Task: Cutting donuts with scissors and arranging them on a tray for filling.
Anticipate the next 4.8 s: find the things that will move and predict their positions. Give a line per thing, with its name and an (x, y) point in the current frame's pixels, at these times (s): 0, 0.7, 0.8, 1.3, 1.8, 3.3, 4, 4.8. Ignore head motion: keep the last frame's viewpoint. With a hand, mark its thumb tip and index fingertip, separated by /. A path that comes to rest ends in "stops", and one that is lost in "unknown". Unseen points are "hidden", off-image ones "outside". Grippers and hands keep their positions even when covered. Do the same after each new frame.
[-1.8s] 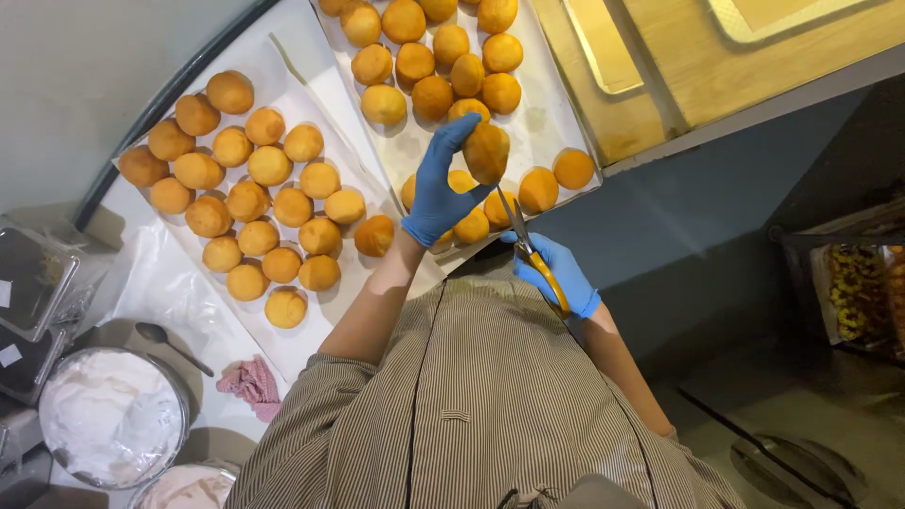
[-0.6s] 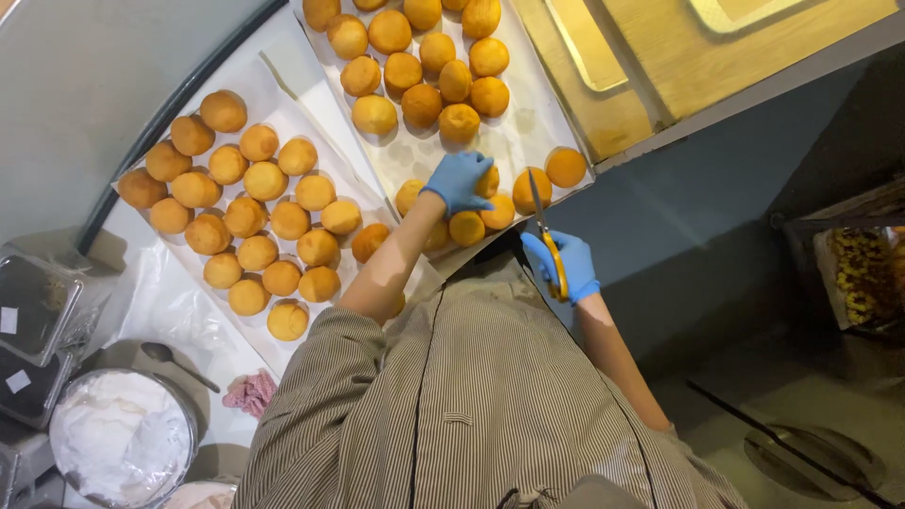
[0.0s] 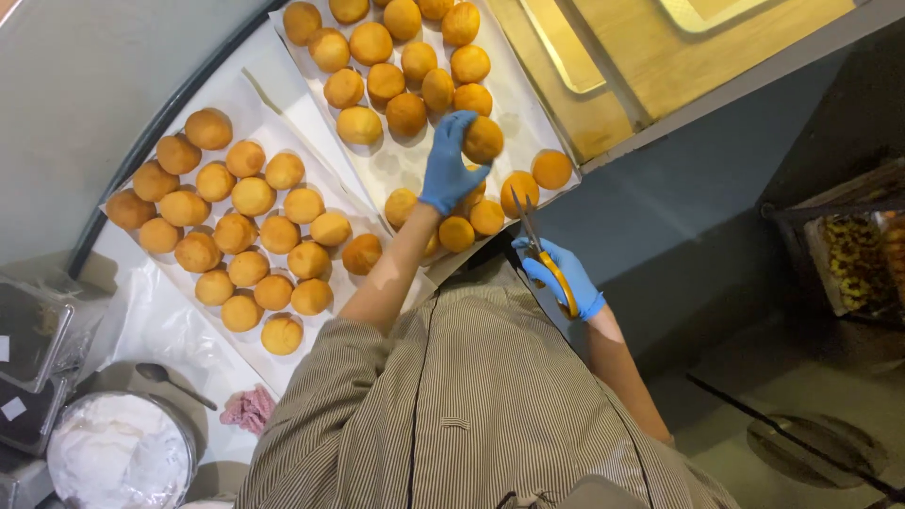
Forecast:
yellow-handled scissors: (539, 249) (535, 240) (535, 241) (522, 237) (532, 229) (533, 237) (530, 229) (558, 227)
round golden donut: (482, 140) (507, 190) (507, 189) (489, 182) (498, 167) (484, 157) stops
round golden donut: (472, 100) (472, 100) (472, 100) (472, 100) (472, 100) (492, 143) (503, 171) (530, 142)
left hand: (488, 161)/(473, 119) (509, 214)/(495, 155) (514, 217)/(485, 143) (490, 204)/(471, 131) (486, 181)/(494, 122) (500, 171)/(479, 110) (500, 191)/(474, 123) (522, 146)/(529, 128)
right hand: (525, 261)/(518, 248) (519, 258)/(510, 236) (518, 256)/(512, 245) (506, 248)/(507, 253) (514, 238)/(519, 244) (521, 257)/(510, 232) (510, 241)/(509, 225) (538, 234)/(545, 244)

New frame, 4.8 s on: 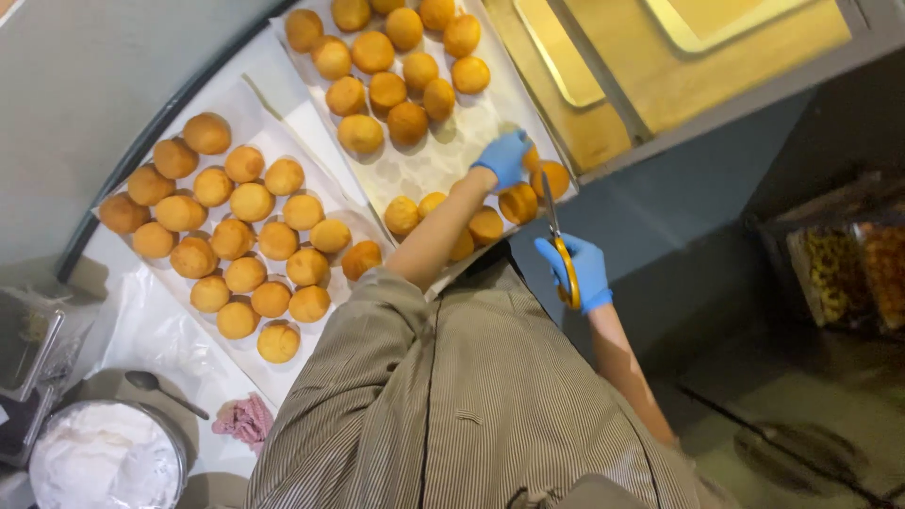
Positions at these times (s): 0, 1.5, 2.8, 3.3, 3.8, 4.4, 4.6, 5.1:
yellow-handled scissors: (557, 240) (505, 250) (525, 249) (506, 249) (497, 247) (531, 233) (541, 232) (516, 250)
pale yellow donut: (359, 134) (471, 201) hidden (381, 170) stops
dark brown donut: (407, 123) (407, 123) (416, 129) (447, 161) (455, 192) (417, 167) stops
oval golden donut: (438, 99) (438, 99) (438, 99) (438, 99) (438, 99) (438, 99) (444, 82) (466, 151)
left hand: (522, 160)/(528, 142) (490, 235)/(460, 172) (419, 143)/(418, 108) (469, 189)/(442, 138) (472, 210)/(442, 164) (445, 135)/(442, 103) (439, 97)/(452, 64) (484, 184)/(459, 122)
right hand: (538, 248)/(545, 257) (490, 264)/(486, 256) (508, 259)/(502, 249) (491, 266)/(478, 242) (476, 262)/(481, 239) (513, 239)/(517, 239) (526, 238)/(531, 243) (501, 268)/(492, 239)

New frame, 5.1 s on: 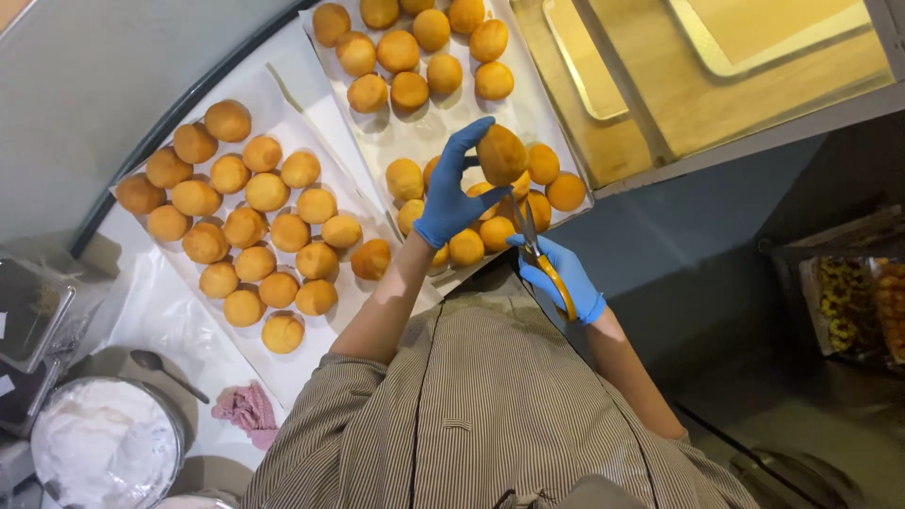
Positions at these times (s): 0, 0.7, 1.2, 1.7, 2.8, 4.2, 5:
yellow-handled scissors: (536, 253) (532, 256) (552, 225) (553, 227) (532, 233) (554, 251) (515, 249)
oval golden donut: (501, 154) (508, 225) (490, 151) (467, 158) stops
round golden donut: (493, 81) (493, 81) (493, 81) (488, 62) (499, 176) (493, 140) (493, 140)
round golden donut: (368, 93) (368, 93) (368, 93) (368, 93) (368, 93) (381, 105) (473, 200)
left hand: (507, 187)/(485, 123) (508, 213)/(485, 156) (485, 157)/(493, 126) (500, 85)/(475, 55) (510, 195)/(500, 144) (402, 108)/(364, 91) (496, 221)/(469, 167)
right hand: (521, 271)/(512, 241) (513, 268)/(513, 249) (532, 232)/(537, 235) (538, 232)/(538, 233) (515, 249)/(512, 233) (535, 259)/(546, 261) (497, 263)/(488, 241)

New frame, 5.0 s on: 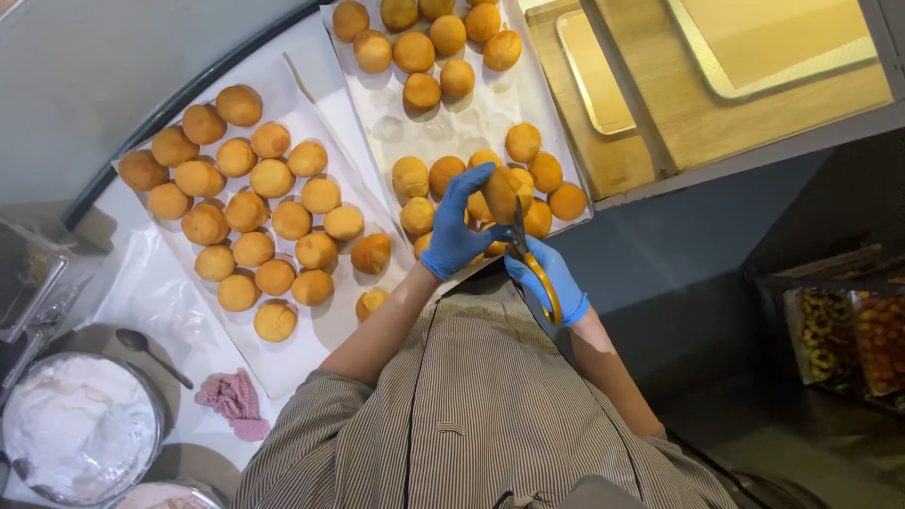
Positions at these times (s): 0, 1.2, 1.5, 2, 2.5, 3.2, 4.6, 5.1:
yellow-handled scissors: (523, 252) (525, 255) (521, 260) (526, 256) (523, 238) (517, 219) (529, 235) (545, 218)
round golden donut: (501, 194) (394, 130) stops
round golden-brown donut: (421, 92) (402, 125) (417, 134) (477, 158) (505, 184) (439, 116) (432, 137) (432, 137)
round golden donut: (457, 78) (457, 78) (457, 78) (457, 78) (457, 78) (457, 78) (516, 176) (470, 137)
left hand: (507, 223)/(486, 168) (405, 124)/(404, 106) (424, 158)/(408, 119) (496, 193)/(461, 130) (512, 215)/(493, 162) (424, 137)/(436, 108) (515, 200)/(490, 133) (475, 124)/(476, 101)
right hand: (506, 264)/(496, 243) (509, 261)/(510, 263) (507, 271)/(508, 267) (507, 274)/(498, 251) (506, 253)/(499, 243) (497, 228)/(508, 238) (517, 245)/(512, 239) (527, 221)/(533, 228)

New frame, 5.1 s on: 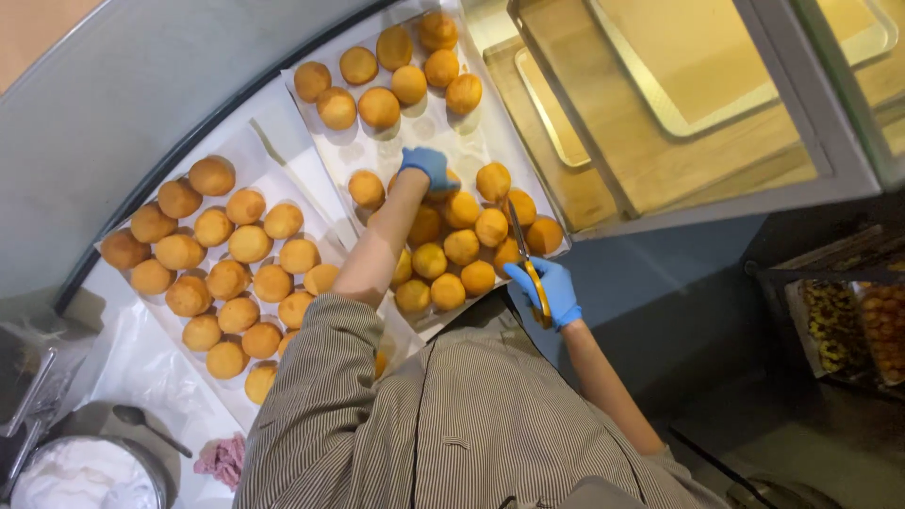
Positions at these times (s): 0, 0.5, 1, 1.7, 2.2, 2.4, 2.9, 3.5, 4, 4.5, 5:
yellow-handled scissors: (526, 263) (537, 258) (512, 283) (510, 254) (524, 237) (520, 239) (498, 276) (496, 303) (495, 271) (495, 272) (485, 293)
oval golden donut: (462, 95) (460, 111) (479, 206) (484, 204) (484, 150) stops
round golden donut: (337, 109) (337, 109) (337, 109) (337, 109) (337, 109) (342, 86) (415, 171) (456, 262) (386, 160) (348, 151) (348, 151)
large round golden donut: (379, 107) (379, 107) (379, 107) (379, 107) (379, 107) (379, 107) (379, 107) (379, 107) (379, 107) (386, 116) (430, 200)
left hand: (452, 166)/(451, 143) (463, 135)/(459, 92) (492, 231)/(467, 180) (478, 222)/(478, 181) (447, 119)/(434, 86) (365, 110)/(358, 69) (443, 193)/(399, 141) (479, 282)/(427, 222) (380, 176)/(376, 135) (403, 130)/(376, 101) (451, 229)/(412, 173)
right hand: (508, 269)/(516, 273) (519, 265)/(518, 259) (496, 300)/(488, 272) (492, 268)/(495, 259) (505, 246)/(513, 253) (504, 247)/(511, 254) (487, 294)/(478, 271) (479, 321)/(479, 310) (476, 284)/(486, 291) (480, 284)/(481, 281) (475, 311)/(460, 290)

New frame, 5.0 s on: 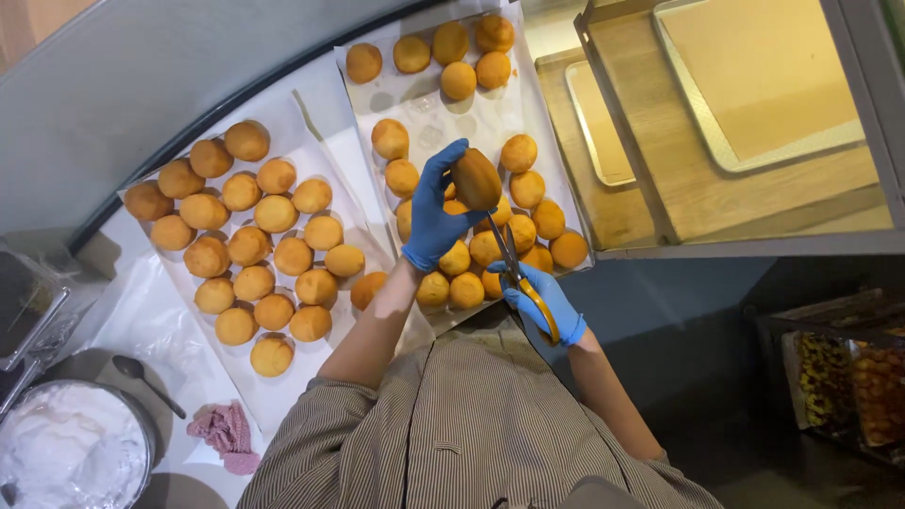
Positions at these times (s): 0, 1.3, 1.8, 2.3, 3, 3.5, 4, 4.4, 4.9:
yellow-handled scissors: (516, 277) (542, 246) (549, 237) (533, 270) (536, 243) (559, 200) (553, 204) (533, 232) (535, 258)
large round golden donut: (475, 178) (428, 123) stops
round golden donut: (457, 81) (465, 70) (482, 103) (516, 214) (508, 183) (467, 122) stops
round orange-gold donut: (492, 69) (492, 69) (492, 69) (492, 69) (492, 69) (492, 69) (488, 44) (491, 120) (517, 203)
left hand: (492, 209)/(461, 149) (460, 108)/(457, 66) (488, 124)/(480, 77) (520, 242)/(508, 181) (508, 198)/(496, 135) (491, 99)/(481, 78) (486, 68)/(487, 36) (502, 155)/(479, 92) (523, 234)/(505, 174)
right hand: (504, 294)/(491, 272) (523, 254)/(525, 254) (534, 250)/(528, 243) (517, 286)/(511, 257) (520, 258)/(515, 246) (540, 207)/(543, 209) (538, 211)/(533, 207) (520, 248)/(508, 218) (515, 268)/(513, 251)

